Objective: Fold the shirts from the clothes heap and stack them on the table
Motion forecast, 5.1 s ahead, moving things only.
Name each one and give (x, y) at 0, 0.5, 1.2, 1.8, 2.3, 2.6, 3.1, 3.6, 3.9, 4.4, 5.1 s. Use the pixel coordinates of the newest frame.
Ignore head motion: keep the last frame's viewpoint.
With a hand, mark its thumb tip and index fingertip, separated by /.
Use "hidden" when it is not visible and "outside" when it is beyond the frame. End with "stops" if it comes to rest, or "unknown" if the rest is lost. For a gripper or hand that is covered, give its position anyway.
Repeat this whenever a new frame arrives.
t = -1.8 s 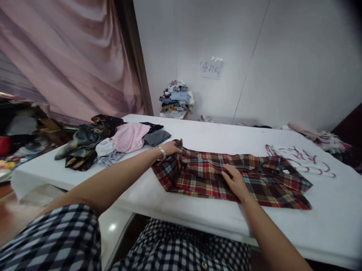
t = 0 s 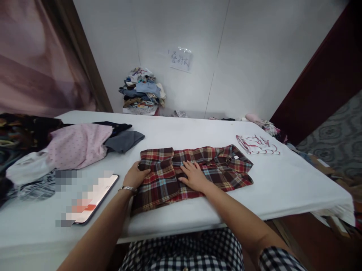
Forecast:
red and brown plaid shirt: (189, 175) (191, 174) (211, 171) (210, 169) (211, 169) (195, 175) (194, 176) (195, 176) (194, 176) (198, 157) (191, 176)
left hand: (149, 169)/(144, 163) (150, 168)/(142, 163) (188, 153)/(183, 147) (187, 162)/(179, 159) (192, 160)/(188, 157) (174, 165)/(169, 162) (173, 169)/(168, 164) (174, 155)/(170, 150) (193, 151)/(189, 146) (194, 131)/(194, 129) (166, 183)/(166, 171)
right hand: (179, 178)/(179, 167) (161, 186)/(166, 171) (217, 159)/(206, 158) (212, 164)/(213, 155) (213, 165)/(213, 157) (199, 169)/(199, 159) (202, 173)/(200, 164) (226, 200)/(223, 197) (216, 188)/(210, 190) (219, 162)/(217, 158) (223, 196)/(215, 186)

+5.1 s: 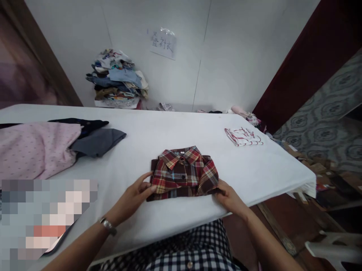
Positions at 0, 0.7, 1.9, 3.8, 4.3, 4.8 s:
red and brown plaid shirt: (183, 176) (181, 178) (180, 182) (352, 101) (289, 113) (230, 163)
left hand: (156, 187)/(155, 173) (158, 179)/(156, 174) (180, 178)/(177, 164) unknown
right hand: (216, 192)/(208, 183) (209, 176)/(209, 164) (190, 173)/(190, 161) (256, 129)/(255, 128) (250, 136)/(252, 137) (238, 148)/(236, 146)

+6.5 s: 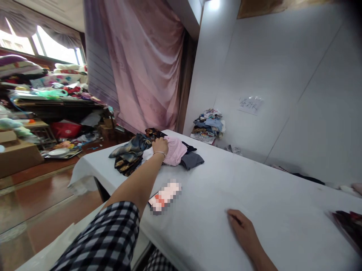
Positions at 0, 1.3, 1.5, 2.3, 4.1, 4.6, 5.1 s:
pink polka-dot shirt: (173, 150) (231, 174) (235, 191) (252, 212) (252, 209) (237, 180) (236, 205)
left hand: (167, 142)/(168, 144) (266, 184)/(265, 185) (274, 241)/(276, 238) (232, 216)/(228, 220) (202, 166)/(203, 169) unknown
right hand: (230, 216)/(227, 214) (280, 209)/(261, 197) (275, 207)/(261, 202) (330, 233)/(315, 218) (341, 183)/(339, 184) (351, 196)/(345, 186) (298, 257)/(283, 222)

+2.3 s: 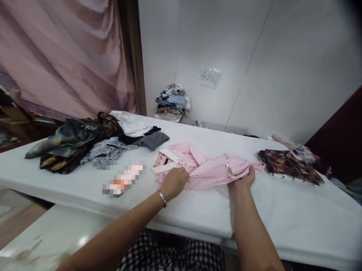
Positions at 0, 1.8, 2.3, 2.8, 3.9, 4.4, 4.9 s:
pink polka-dot shirt: (205, 169) (199, 166) (190, 147) (189, 167) (217, 176) (212, 173) (210, 170)
left hand: (189, 176)/(187, 180) (158, 143)/(162, 146) unknown
right hand: (250, 165)/(245, 160) (251, 130)/(252, 132) (255, 137)/(254, 132) (232, 185)/(225, 168) (251, 178)/(249, 185) (247, 180)/(250, 171) (246, 180)/(252, 171)

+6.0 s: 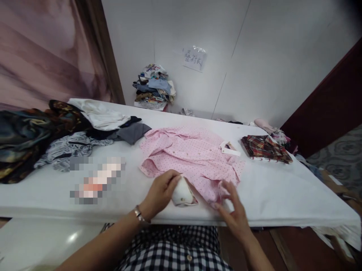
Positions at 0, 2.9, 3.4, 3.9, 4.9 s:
pink polka-dot shirt: (189, 162) (180, 161) (180, 159) (185, 162) (190, 166)
right hand: (217, 203)/(227, 180) (254, 164)/(252, 161) (247, 160)/(247, 167) (241, 176)/(244, 164) (246, 174)/(247, 171)

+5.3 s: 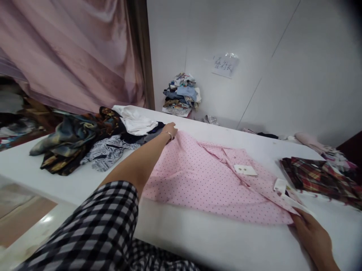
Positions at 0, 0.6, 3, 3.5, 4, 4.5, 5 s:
pink polka-dot shirt: (212, 181) (222, 185) (204, 171) (204, 170) (206, 174) (203, 173) (199, 172)
left hand: (177, 126)/(175, 129) (166, 188)/(166, 182) (165, 152)/(161, 154) unknown
right hand: (292, 212)/(292, 208) (303, 212)/(299, 211) (290, 183)/(291, 192) (294, 200)/(293, 192) (296, 201)/(299, 194) (249, 175)/(250, 176) (259, 171)/(258, 169)

